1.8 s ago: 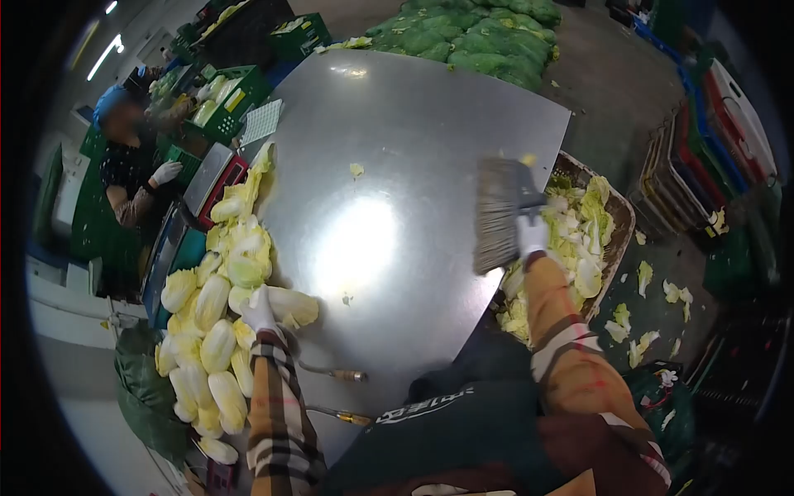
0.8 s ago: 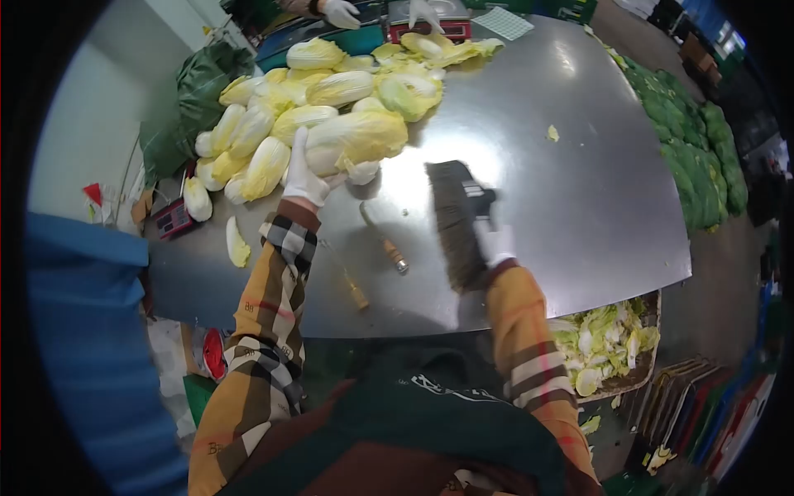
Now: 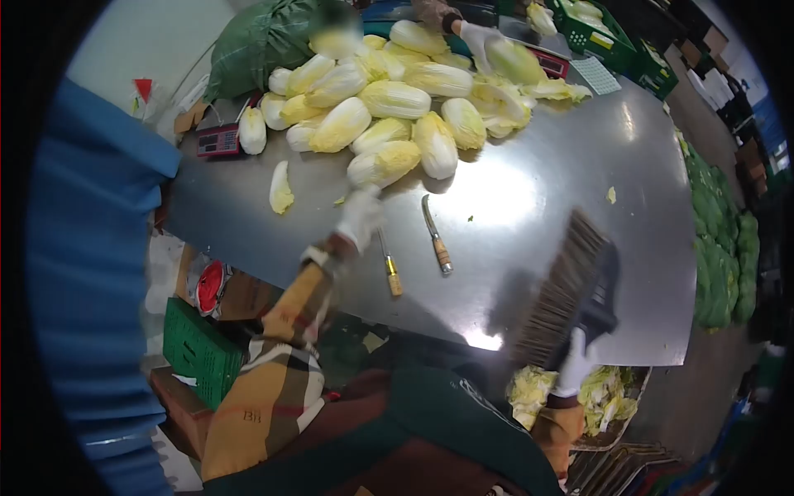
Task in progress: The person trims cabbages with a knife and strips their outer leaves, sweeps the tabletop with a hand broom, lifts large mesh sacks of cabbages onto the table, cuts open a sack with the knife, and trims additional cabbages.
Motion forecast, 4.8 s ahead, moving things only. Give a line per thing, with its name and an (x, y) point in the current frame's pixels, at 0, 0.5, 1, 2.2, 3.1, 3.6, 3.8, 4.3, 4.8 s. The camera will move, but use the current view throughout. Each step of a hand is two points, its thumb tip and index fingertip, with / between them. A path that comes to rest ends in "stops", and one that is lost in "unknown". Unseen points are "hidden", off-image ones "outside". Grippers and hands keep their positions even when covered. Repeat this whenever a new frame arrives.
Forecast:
gray hand broom: (573, 291) (305, 237) (320, 250) stops
left hand: (370, 188)/(373, 189) (289, 244)/(303, 242) (462, 273)/(462, 278) (591, 452)/(602, 432) (650, 360)/(649, 341) (638, 351)/(631, 340) (671, 329)/(666, 314) (722, 268)/(718, 254) (720, 246)/(715, 240)
right hand: (578, 330)/(587, 323) (449, 302)/(451, 288) (502, 354)/(509, 343) outside (650, 471)/(651, 467) (706, 409)/(704, 405) (715, 380)/(712, 377) (714, 334)/(709, 333) (692, 309)/(687, 307)

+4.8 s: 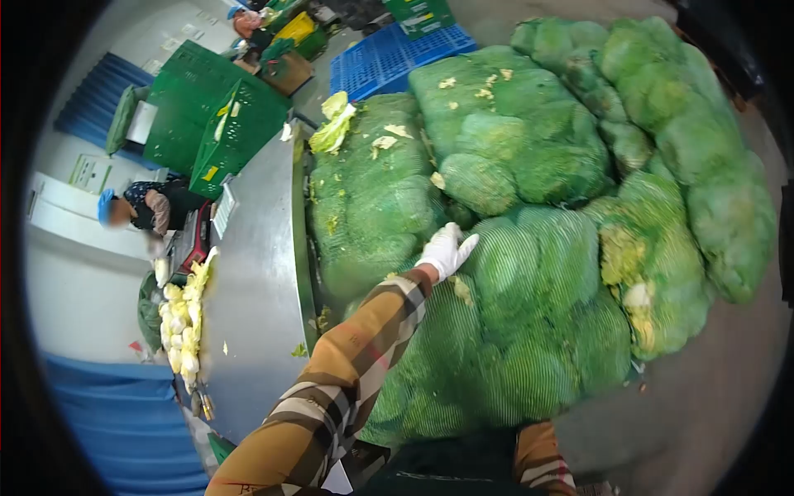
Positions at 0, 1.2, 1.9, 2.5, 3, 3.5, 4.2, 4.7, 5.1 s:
green mesh sack of cabbages: (509, 316) (543, 311) (184, 418) (182, 370) (177, 322) (172, 333) (185, 321) stops
green mesh sack of cabbages: (692, 149) (692, 149) (692, 149) (692, 149) (692, 149) (692, 149) (692, 149) (692, 149) (699, 169)
left hand: (476, 241)/(457, 238) (383, 314)/(367, 272) (266, 446)/(273, 439) (228, 424)/(211, 423) (214, 364)/(207, 364) (222, 333)/(207, 326) (392, 178)/(378, 136) (710, 88)/(711, 62) (747, 142)/(746, 126)
right hand: (536, 361)/(528, 356) (462, 356)/(456, 349) (143, 327)/(151, 321) (224, 374)/(208, 348) (210, 307)/(198, 286) (428, 423)/(448, 414) (685, 369)/(681, 360) (752, 318)/(751, 317) (770, 266)/(761, 268)

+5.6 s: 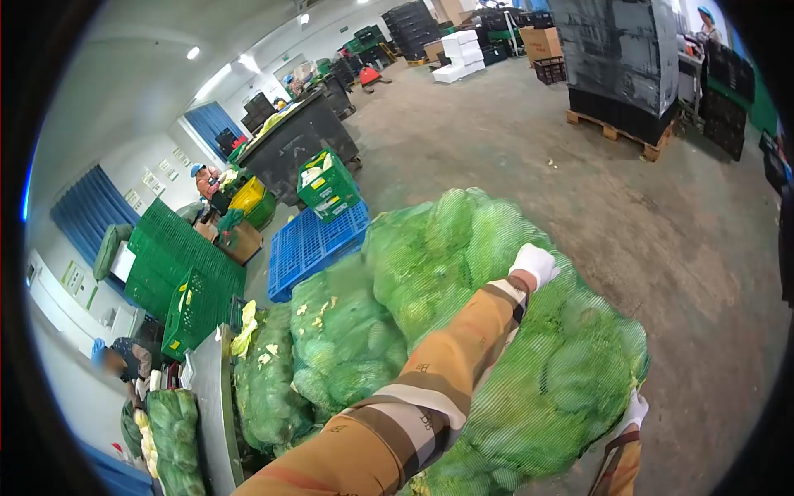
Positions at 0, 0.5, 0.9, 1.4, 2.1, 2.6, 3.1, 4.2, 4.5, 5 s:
green mesh sack of cabbages: (509, 322) (493, 349) (421, 419) (298, 458) (306, 404) (276, 439) (205, 465) outside outside outside
left hand: (559, 271)/(540, 272) (514, 367)/(494, 375) (324, 491)/(309, 494) (217, 416)/(217, 413) (277, 381)/(281, 383) (239, 446)/(240, 443) (175, 484)/(183, 491) outside outside outside
right hand: (633, 388)/(628, 393) (638, 445)/(635, 436) outside outside (375, 442)/(382, 444) (351, 456)/(358, 461) (275, 482)/(285, 489) (172, 489)/(165, 478) (164, 465)/(162, 461) (170, 474)/(166, 469)

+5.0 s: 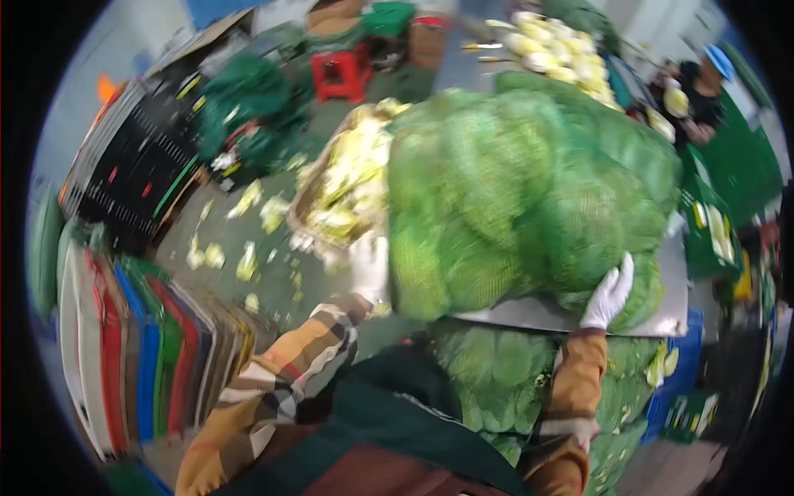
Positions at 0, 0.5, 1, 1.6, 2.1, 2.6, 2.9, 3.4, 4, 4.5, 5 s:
curved knife with wooden handle: (496, 60) (496, 60) (496, 60) (496, 60) (496, 60) (496, 60) (496, 60) (496, 60) (499, 62) (497, 48) (523, 63)
left hand: (382, 244)/(374, 236) (327, 364)/(327, 365) (233, 226)/(235, 227) (235, 176)/(238, 176) (257, 96)/(260, 99) (321, 41)/(322, 42) (368, 25)/(370, 28) (407, 34)/(408, 38) (470, 33)/(472, 37) (490, 34)/(489, 36) (521, 57)/(530, 60)
right hand: (617, 269)/(626, 255) (445, 401)/(459, 387) (366, 183)/(374, 160) (407, 179)/(419, 156) (409, 191)/(428, 185) (337, 151)/(349, 162) (362, 90)/(368, 97) (459, 55)/(469, 60) (484, 59)/(493, 67) (482, 42)/(488, 48) (505, 55)/(515, 64)

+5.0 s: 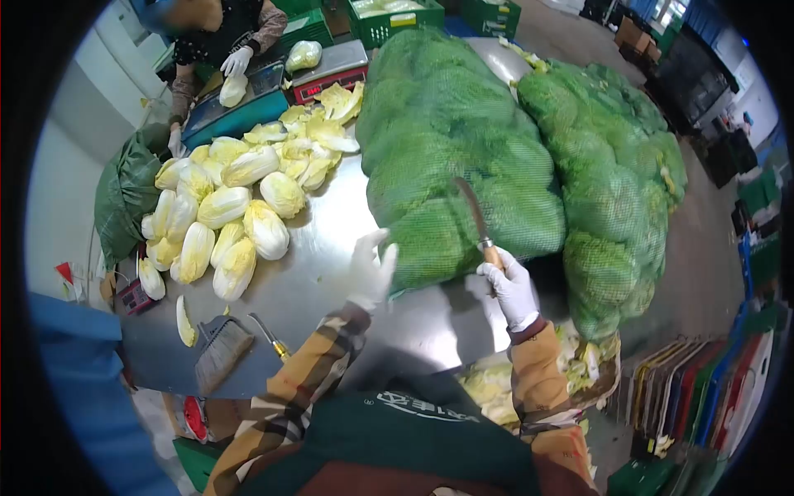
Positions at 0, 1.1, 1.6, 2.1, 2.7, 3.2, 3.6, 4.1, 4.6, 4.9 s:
green mesh sack of cabbages: (453, 161) (445, 144) (449, 151) (455, 156) (453, 174) (440, 171) (459, 173) stops
curved knife with wooden handle: (481, 233) (456, 84) (499, 126) (544, 249) (478, 325) (398, 376) (552, 257) (492, 303) (466, 340) (551, 309)
leafy green napa cabbage: hidden hidden hidden hidden (422, 283) (422, 283) (423, 265) (383, 287) (374, 289) (365, 278)
left hand: (393, 250)/(385, 235) (431, 214)/(420, 170) (426, 164)/(421, 152) (467, 232)/(460, 206) (360, 225)/(363, 213) (293, 194)/(294, 189) (434, 234)/(438, 207) (360, 333)/(380, 315) (371, 278)/(374, 260) (493, 234)/(490, 212)
right hand: (484, 268)/(484, 247) (472, 98)/(458, 83) (520, 145)/(509, 125) (555, 278)/(552, 250) (476, 353)/(485, 322) (406, 393)/(402, 375) (553, 286)/(566, 259) (498, 325)/(501, 303) (468, 368)/(473, 346) (548, 335)/(562, 307)

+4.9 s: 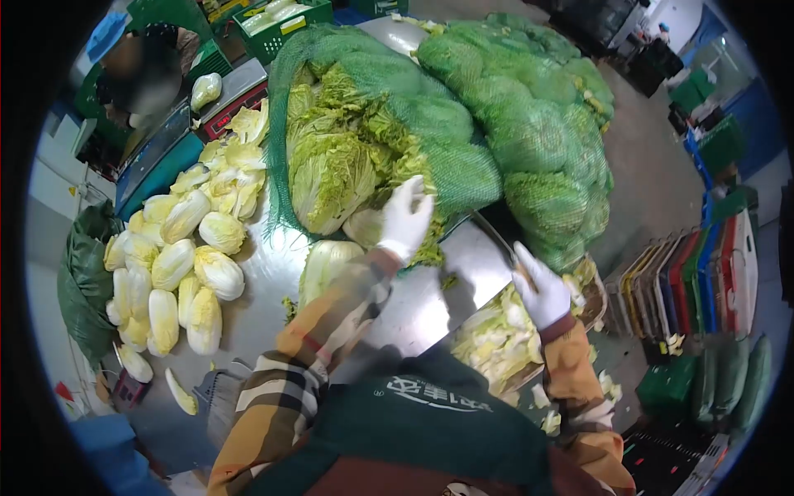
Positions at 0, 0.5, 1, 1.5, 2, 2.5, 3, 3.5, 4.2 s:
green mesh sack of cabbages: (378, 130) (362, 124) (360, 131) (366, 131) (374, 133) (375, 151) stops
curved knife with wooden handle: (509, 252) hidden hidden hidden hidden (478, 209) (243, 368) (240, 401) (235, 414)
narrow knife with yellow handle: (267, 379) (267, 379) (267, 379) (267, 379) (267, 379) (267, 379) (267, 379) (267, 379) (396, 315)
leafy green napa cabbage: (328, 275) (328, 275) (328, 275) (328, 275) (328, 275) (334, 289) stops
left hand: (429, 200)/(420, 180) (459, 168)/(433, 163) (480, 162)/(471, 166) (483, 183)/(480, 183) (475, 208)/(475, 201) (330, 295)/(301, 278) (278, 346)/(285, 338) (252, 412)/(239, 413) (362, 359)/(350, 337)
right hand: (516, 277)/(520, 246) (489, 138)/(475, 133) (484, 139)/(477, 134) (493, 134)/(495, 133) (529, 158)/(519, 148) (525, 236)/(526, 200) (328, 365)/(304, 329) (344, 384)/(327, 364) (363, 337)/(356, 334)

